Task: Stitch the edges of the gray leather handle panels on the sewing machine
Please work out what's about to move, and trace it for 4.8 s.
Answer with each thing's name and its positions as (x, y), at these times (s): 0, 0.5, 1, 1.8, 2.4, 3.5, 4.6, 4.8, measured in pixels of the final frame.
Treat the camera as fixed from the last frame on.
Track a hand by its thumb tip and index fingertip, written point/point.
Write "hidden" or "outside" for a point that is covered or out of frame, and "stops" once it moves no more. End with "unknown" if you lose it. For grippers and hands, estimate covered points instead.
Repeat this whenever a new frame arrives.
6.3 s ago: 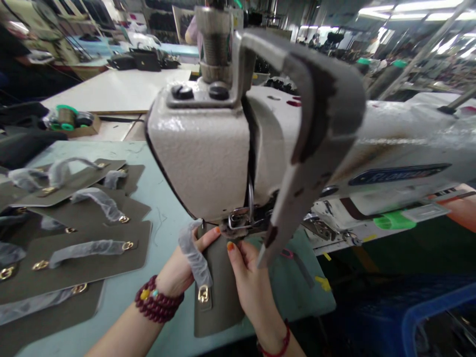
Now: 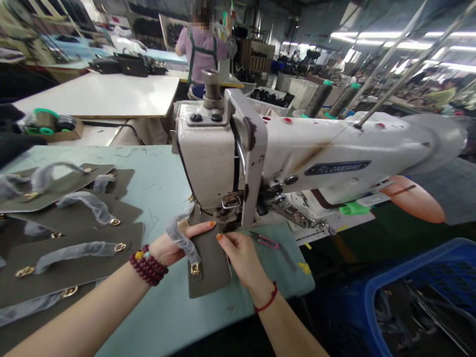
gray leather panel with wrapped handle: (207, 248) (203, 242) (205, 237) (207, 237) (210, 242) (210, 240) (195, 229) (195, 233)
left hand: (214, 225)/(217, 220) (214, 221)/(220, 212) (213, 215)/(219, 207) (212, 219)/(215, 212) (215, 227)/(210, 218) (218, 228)/(214, 218) unknown
right hand: (218, 234)/(219, 252) (218, 234)/(221, 251) (219, 229)/(225, 247) (218, 234)/(219, 249) (231, 225)/(240, 241) (232, 226)/(233, 237) (220, 235)/(216, 247) (221, 241)/(213, 256)

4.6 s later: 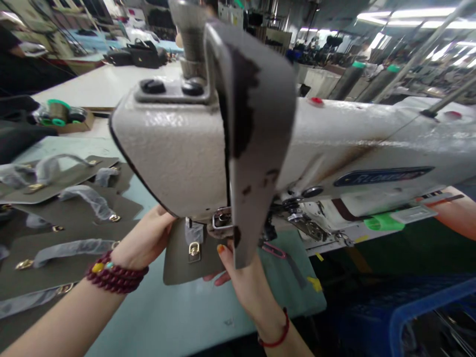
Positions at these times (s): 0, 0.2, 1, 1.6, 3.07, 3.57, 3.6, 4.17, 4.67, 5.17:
gray leather panel with wrapped handle: (190, 236) (190, 240) (193, 239) (190, 234) (174, 241) (175, 247) (177, 248) (159, 264) (157, 257) (161, 251)
right hand: (218, 245)/(213, 257) (218, 253)/(210, 267) (224, 260)/(216, 283) (220, 241)/(212, 265) (228, 253)/(222, 269) (226, 241)/(223, 261) (222, 241)/(222, 263) (221, 240)/(226, 261) (224, 238)/(219, 260) (223, 270)/(212, 260)

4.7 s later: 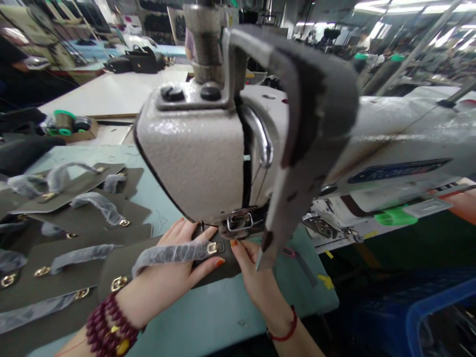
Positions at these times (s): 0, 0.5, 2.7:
gray leather panel with wrapped handle: (170, 260) (172, 254) (179, 234)
left hand: (218, 256)/(217, 230) (212, 251)/(202, 248) (205, 218)/(199, 227)
right hand: (233, 239)/(229, 260) (235, 270)/(223, 261) (232, 241)/(220, 251)

